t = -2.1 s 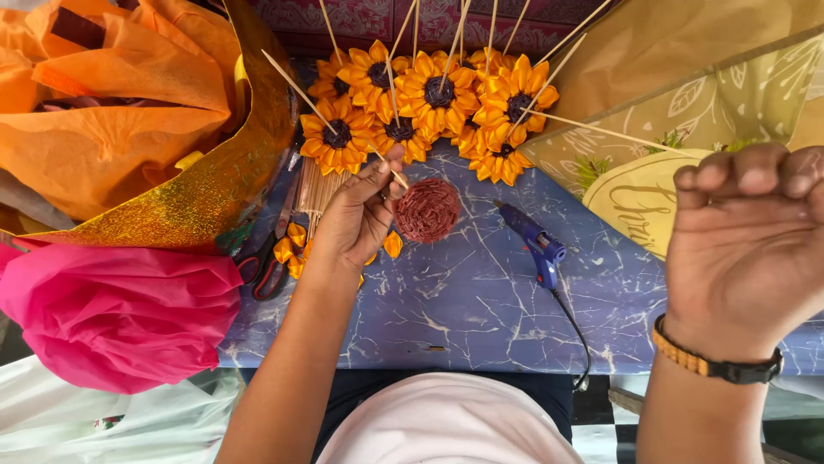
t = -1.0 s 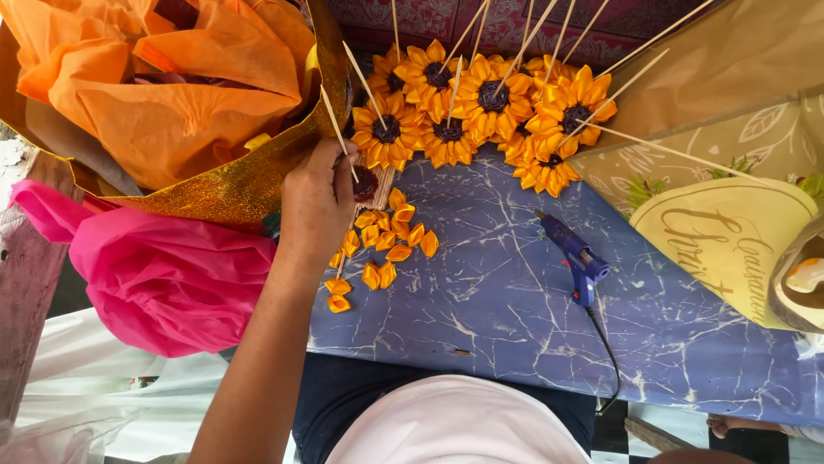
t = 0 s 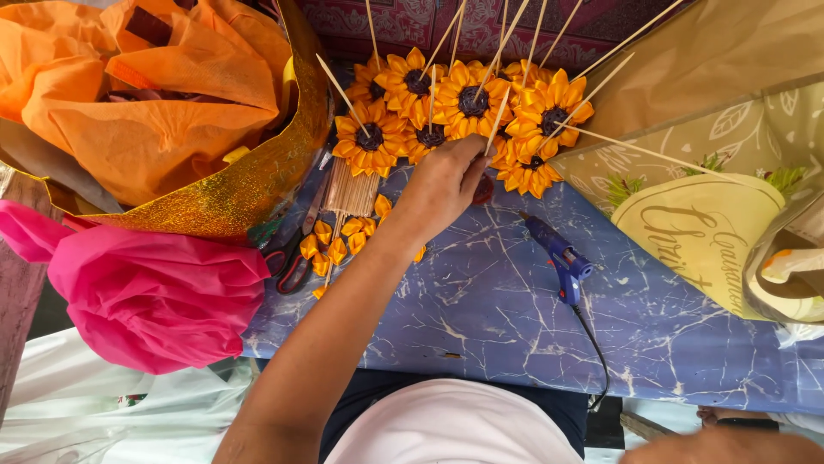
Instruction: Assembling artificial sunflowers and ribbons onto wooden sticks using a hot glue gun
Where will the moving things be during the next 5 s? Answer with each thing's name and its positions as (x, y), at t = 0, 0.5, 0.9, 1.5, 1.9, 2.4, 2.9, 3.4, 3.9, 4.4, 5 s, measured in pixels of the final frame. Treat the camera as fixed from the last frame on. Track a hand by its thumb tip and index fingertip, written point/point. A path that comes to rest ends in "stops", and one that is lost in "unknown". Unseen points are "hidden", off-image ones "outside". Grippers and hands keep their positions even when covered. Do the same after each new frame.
maroon ribbon rosette on a wooden stick: (480, 188) (352, 186) (346, 185) (339, 191) stops
long maroon fringed ribbon: hidden hidden hidden hidden (172, 112) (310, 217) (344, 227) (442, 253) (447, 252) (442, 267) (449, 298)
crumpled orange fabric: (148, 97) (148, 97) (148, 97) (148, 97) (118, 86) (129, 95) (129, 95) (185, 104) (152, 99) (152, 99) (134, 87)
left hand: (489, 161)/(491, 159) (336, 163)/(345, 158) (329, 182)/(322, 155) (131, 96)/(147, 83) (125, 121)/(143, 108) (408, 309)/(405, 299) (277, 204)/(273, 159) (107, 125)/(74, 69) (4, 121)/outside (361, 223)/(370, 223) (264, 166)/(259, 96)
right hand: outside (584, 353)/(566, 349) (552, 331)/(537, 334) (445, 282)/(434, 288) (414, 284)/(403, 296) (436, 239)/(390, 246) (407, 274)/(401, 279) (715, 340)/(688, 348) (569, 344)/(584, 363) (517, 336)/(536, 303) (518, 377)/(502, 326)

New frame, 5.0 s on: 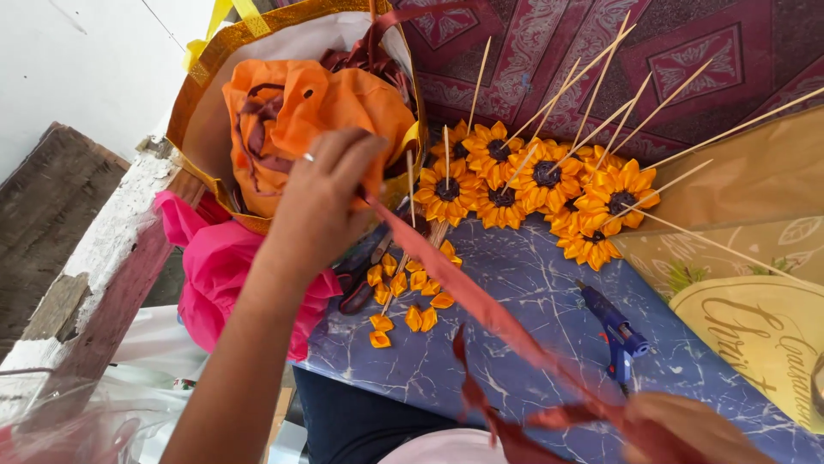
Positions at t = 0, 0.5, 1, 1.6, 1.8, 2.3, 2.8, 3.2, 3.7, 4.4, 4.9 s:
long maroon fringed ribbon: (515, 338) (623, 296) (520, 315) (580, 253) (555, 213) (529, 301) (524, 284) (508, 285) (500, 296) (518, 308) (506, 316)
left hand: (372, 195)/(388, 141) (385, 199)/(379, 112) (508, 262)/(511, 270) (345, 140)/(379, 113) (269, 103)/(311, 35) (474, 245)/(500, 233) (486, 262)/(492, 263) (498, 294)/(498, 289) (496, 287)/(490, 283) (502, 307)/(502, 332) (481, 281)/(484, 268)
right hand: (571, 429)/(556, 379) outside/(708, 310) (504, 309)/(524, 289) (686, 300)/(646, 283) (668, 258)/(638, 250) (559, 308)/(562, 334) (507, 328)/(528, 344) (516, 328)/(509, 311) (518, 333)/(520, 332) (531, 286)/(525, 265) (508, 279)/(508, 284)

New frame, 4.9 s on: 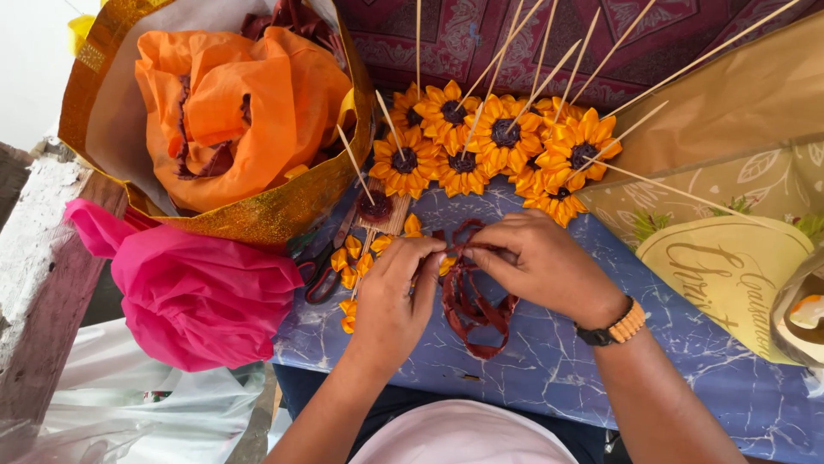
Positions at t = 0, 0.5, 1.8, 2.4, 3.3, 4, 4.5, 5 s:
long maroon fringed ribbon: (471, 290) (450, 247) (478, 267) (461, 300) (463, 278) (451, 284) (448, 240) (467, 318)
wooden skewer: hidden hidden hidden (441, 251) (433, 247) (341, 334) (437, 290) (487, 248)
left hand: (443, 257)/(444, 244) (408, 214)/(429, 202) (428, 209)/(446, 191) (403, 203)/(418, 187) (382, 212)/(396, 189) (392, 224)/(406, 201) (374, 204)/(385, 178) (394, 184)/(403, 159)
right hand: (470, 251)/(472, 256) (428, 296)/(425, 297) (346, 306)/(341, 308) (465, 261)/(457, 256) (353, 314)/(351, 315) (314, 375)/(328, 377) (369, 280)/(362, 267) (444, 231)/(419, 212)

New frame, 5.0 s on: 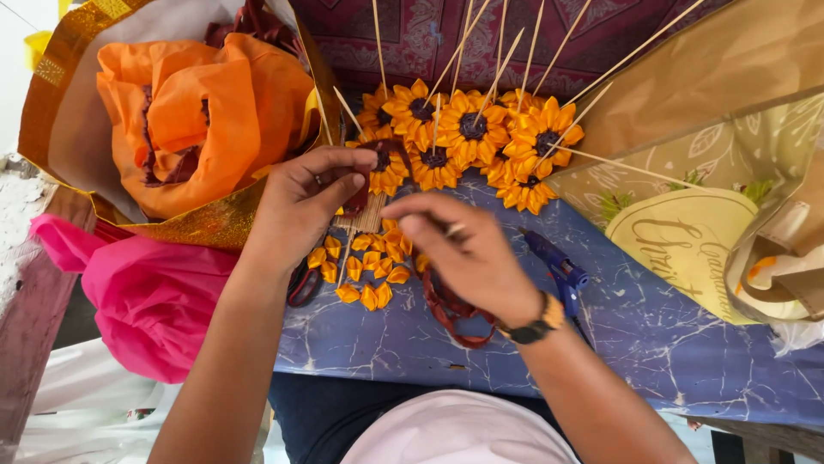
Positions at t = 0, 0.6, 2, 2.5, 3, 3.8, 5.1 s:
long maroon fringed ribbon: (444, 303) (440, 254) (442, 254) (450, 252) (445, 255) (451, 256) (453, 251)
blue hot glue gun: (556, 264) (556, 264) (556, 264) (556, 264) (556, 264) (571, 269) (532, 293)
wooden skewer: (455, 231) (508, 267) (506, 290) stops
left hand: (364, 178)/(370, 152) (372, 182)/(383, 157) (374, 187)/(371, 146) (383, 195)/(379, 150) (381, 191)/(385, 154) (437, 235)/(450, 194) (444, 250)/(457, 191)
right hand: (412, 217)/(387, 201) (503, 276)/(494, 260) outside/(811, 328) unknown

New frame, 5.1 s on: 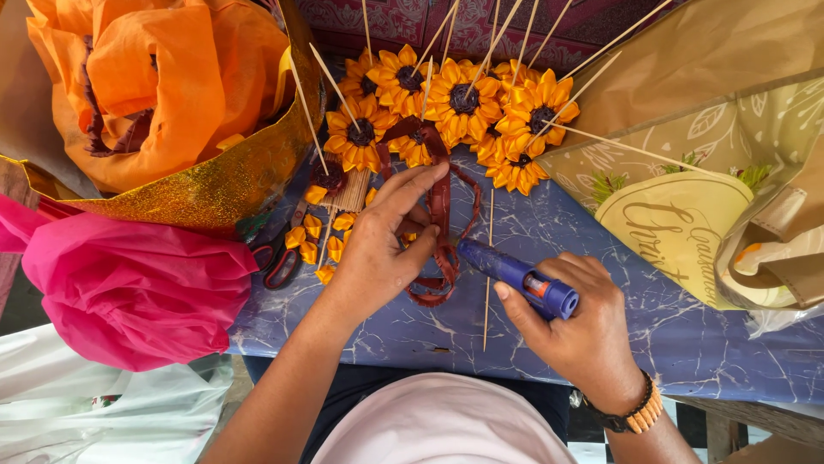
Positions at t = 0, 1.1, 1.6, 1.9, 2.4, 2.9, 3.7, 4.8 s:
long maroon fringed ribbon: (440, 232) (425, 239) (427, 231) (426, 236) (427, 227) (431, 218) (431, 196) (429, 198)
blue hot glue gun: (521, 277) (579, 240) stops
wooden skewer: (488, 281) (490, 268) (534, 242) (526, 221) (533, 199) (557, 181) (563, 153) (574, 151)
left hand: (431, 231)/(447, 167) (389, 228)/(394, 164) (406, 214)/(417, 146) (404, 214)/(419, 141) (409, 222)/(416, 133) (421, 201)/(424, 114) (419, 153)/(438, 92) (431, 169)/(431, 88)
right hand: (499, 284)/(545, 308) (486, 243)/(499, 251) (492, 237)/(489, 237) (477, 217)/(481, 220) (472, 203)/(470, 206) (452, 194)/(443, 196) (441, 176)/(458, 179) (462, 169)/(449, 169)

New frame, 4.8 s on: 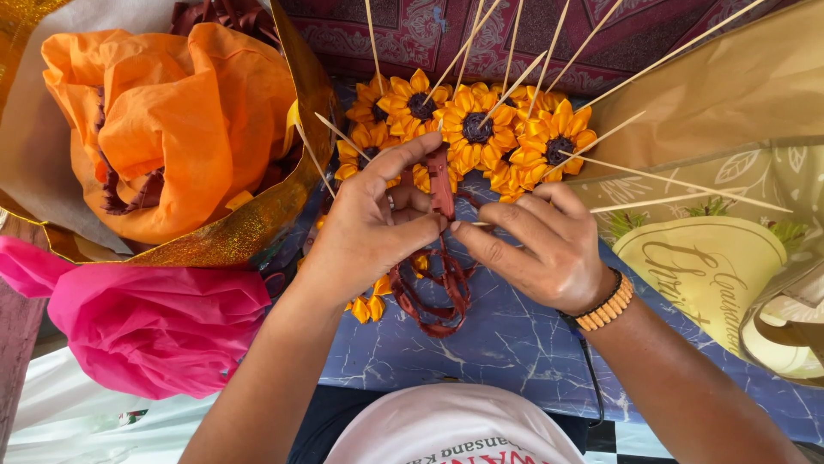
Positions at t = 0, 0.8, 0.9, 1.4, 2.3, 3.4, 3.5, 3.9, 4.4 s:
wooden skewer: (590, 210) (594, 212) (595, 216) (594, 207) (594, 203) (598, 206) (598, 201) stops
left hand: (440, 223)/(441, 139) (442, 228)/(456, 149) (434, 225)/(451, 145) (427, 225)/(455, 147) (424, 215)/(451, 152) (429, 223)/(462, 162) (429, 224)/(462, 164) (425, 221)/(460, 159) (442, 213)/(459, 167)
right hand: (472, 229)/(458, 229) (461, 227)/(469, 227) (465, 225)/(469, 223) (468, 224)/(462, 220) (467, 220)/(462, 213) (474, 211)/(478, 205) (473, 211)/(479, 204) (470, 207)/(474, 200) (466, 203)/(468, 195)

